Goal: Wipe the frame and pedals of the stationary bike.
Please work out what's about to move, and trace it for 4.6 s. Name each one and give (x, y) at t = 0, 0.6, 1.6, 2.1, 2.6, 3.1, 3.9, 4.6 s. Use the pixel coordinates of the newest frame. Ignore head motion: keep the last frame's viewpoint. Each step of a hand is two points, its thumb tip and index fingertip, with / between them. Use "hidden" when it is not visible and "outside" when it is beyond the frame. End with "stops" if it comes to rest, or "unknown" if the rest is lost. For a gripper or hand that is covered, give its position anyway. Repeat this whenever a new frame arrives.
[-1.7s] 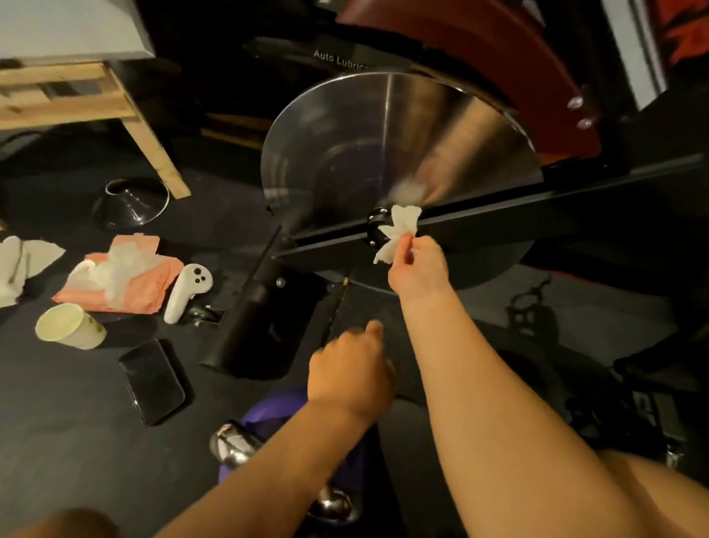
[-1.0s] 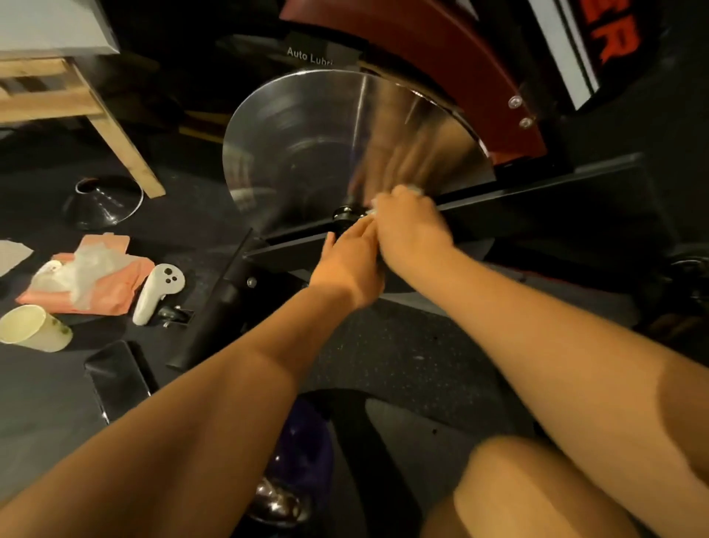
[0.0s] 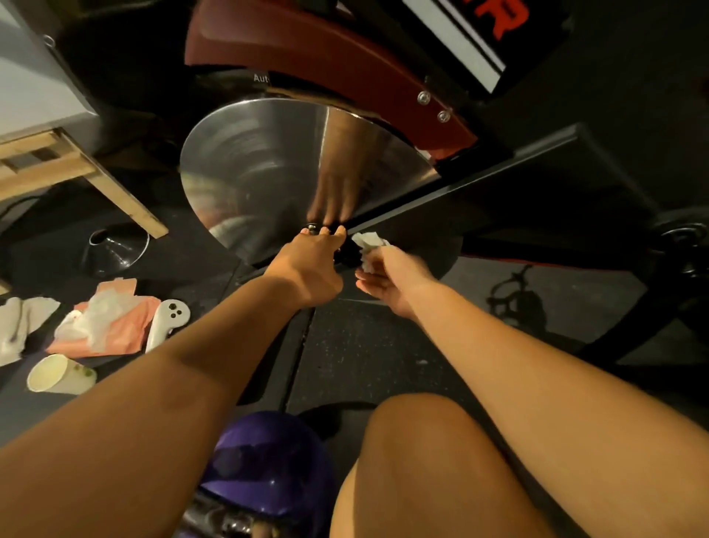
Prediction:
white wet wipe: (369, 242) (373, 264) (391, 277) (363, 294) (368, 285) (402, 265) (458, 246) (249, 235)
left hand: (333, 271)/(342, 221) (337, 277)/(338, 222) (249, 230)/(265, 204) (249, 227)/(267, 204) (255, 232)/(271, 215) (335, 290)/(329, 226) (339, 295)/(333, 225) (322, 319)/(303, 283)
right hand: (361, 259)/(361, 257) (362, 265)/(364, 261) (398, 277)/(398, 273) (374, 295)/(373, 288) (382, 280)/(381, 276) (414, 257)/(410, 252) (481, 241)/(476, 232) (261, 236)/(253, 223)

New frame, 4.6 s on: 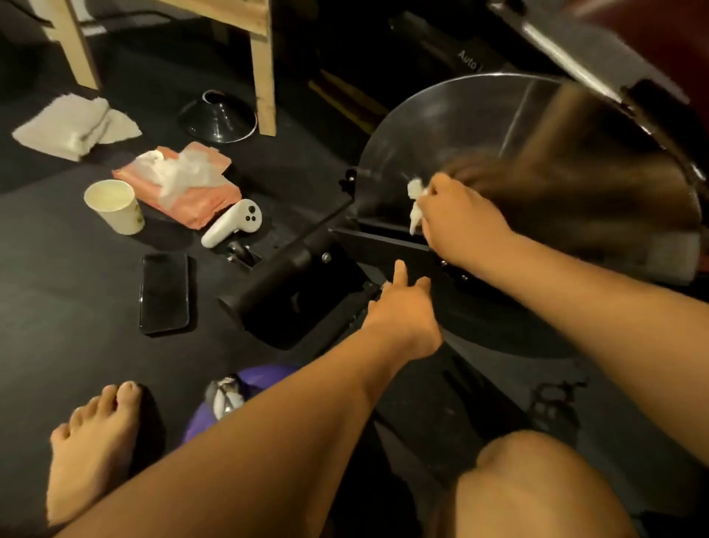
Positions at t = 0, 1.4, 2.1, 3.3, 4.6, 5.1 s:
white wet wipe: (417, 204) (497, 120) (575, 229) outside hidden hidden
left hand: (431, 328)/(422, 279) (452, 235)/(457, 199) (479, 306)/(483, 300) (656, 331)/outside outside unknown
right hand: (430, 214)/(427, 195) (522, 134)/(522, 128) (622, 263)/(617, 254) outside outside unknown

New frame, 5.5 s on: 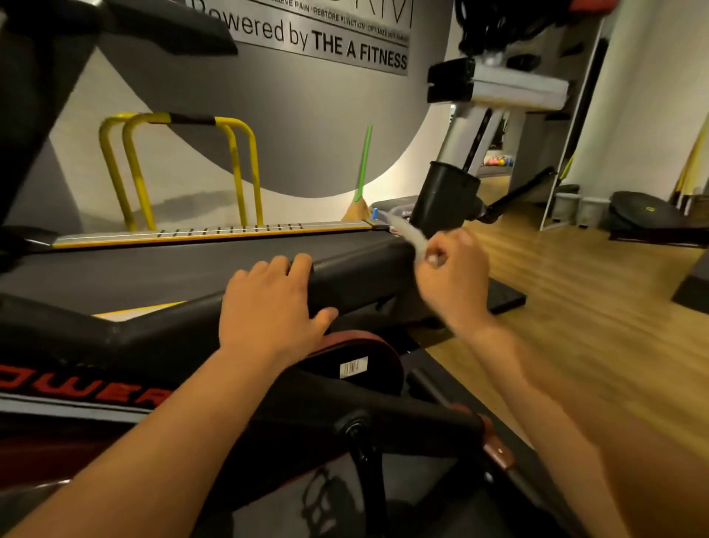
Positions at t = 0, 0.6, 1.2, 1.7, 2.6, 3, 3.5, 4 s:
white wet wipe: (410, 234) (461, 122) (447, 47) (468, 183) outside outside outside outside
left hand: (342, 301)/(311, 256) (342, 304)/(306, 271) (343, 298)/(314, 260) (327, 285)/(305, 273) unknown
right hand: (423, 254)/(426, 258) (478, 145)/(472, 141) (478, 10)/(475, 36) (487, 194)/(482, 194) outside outside outside outside

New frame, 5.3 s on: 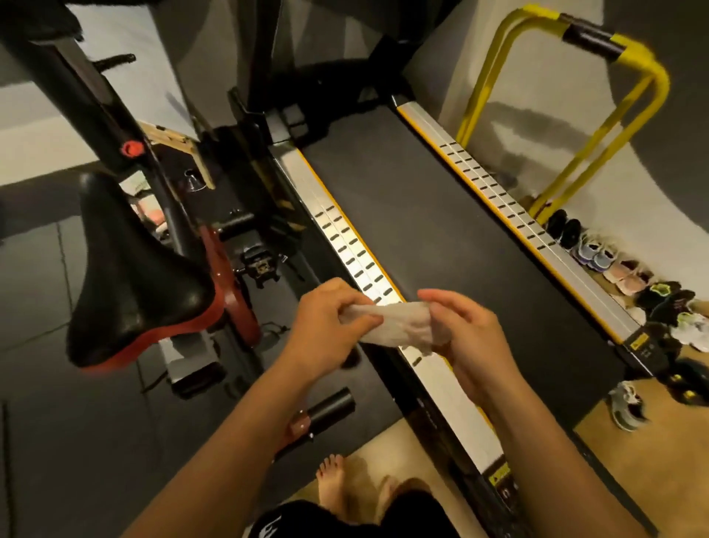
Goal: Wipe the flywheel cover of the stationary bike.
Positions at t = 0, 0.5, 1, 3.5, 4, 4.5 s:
white wet wipe: (399, 325) (337, 249) (306, 215) hidden hidden (182, 188)
left hand: (380, 316)/(377, 307) (306, 237)/(306, 235) (268, 199)/(270, 202) (189, 202)/(187, 203) unknown
right hand: (429, 302)/(417, 290) (348, 224)/(335, 226) (285, 236)/(275, 237) unknown

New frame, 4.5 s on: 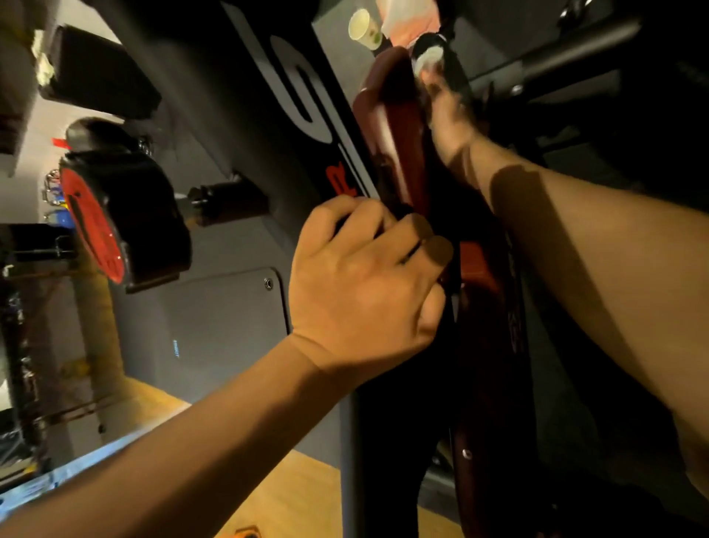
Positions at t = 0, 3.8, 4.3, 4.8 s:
white wet wipe: (429, 59) (448, 288) (390, 227) outside
left hand: (431, 257)/(426, 247) (425, 285)/(413, 223) (396, 330)/(407, 303) (363, 359)/(353, 287)
right hand: (429, 51)/(424, 87) (450, 290)/(438, 278) (397, 277)/(375, 282) (172, 1)/(210, 26)

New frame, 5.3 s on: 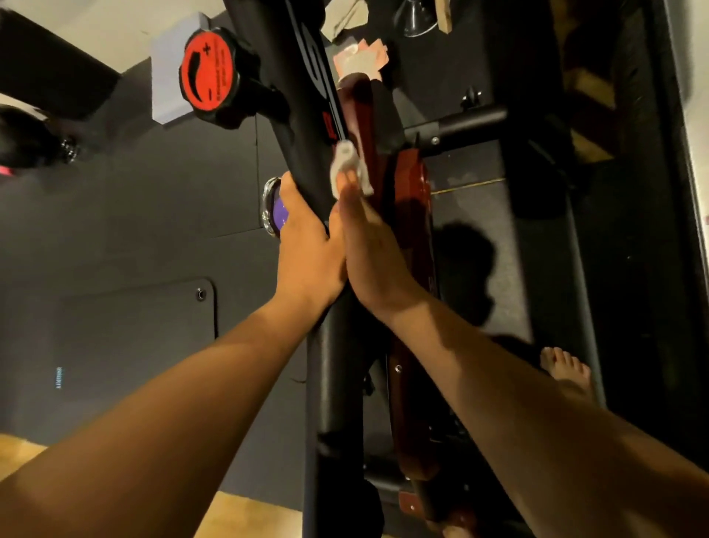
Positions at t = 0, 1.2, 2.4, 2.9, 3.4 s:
white wet wipe: (349, 164) (376, 283) (385, 271) (376, 259) (367, 246)
left hand: (348, 200)/(297, 160) (348, 207)/(309, 176) (346, 206)/(322, 193) (307, 207)/(284, 193) (343, 205)/(313, 188)
right hand: (340, 186)/(338, 169) (356, 304)/(370, 272) (359, 276)/(381, 260) unknown

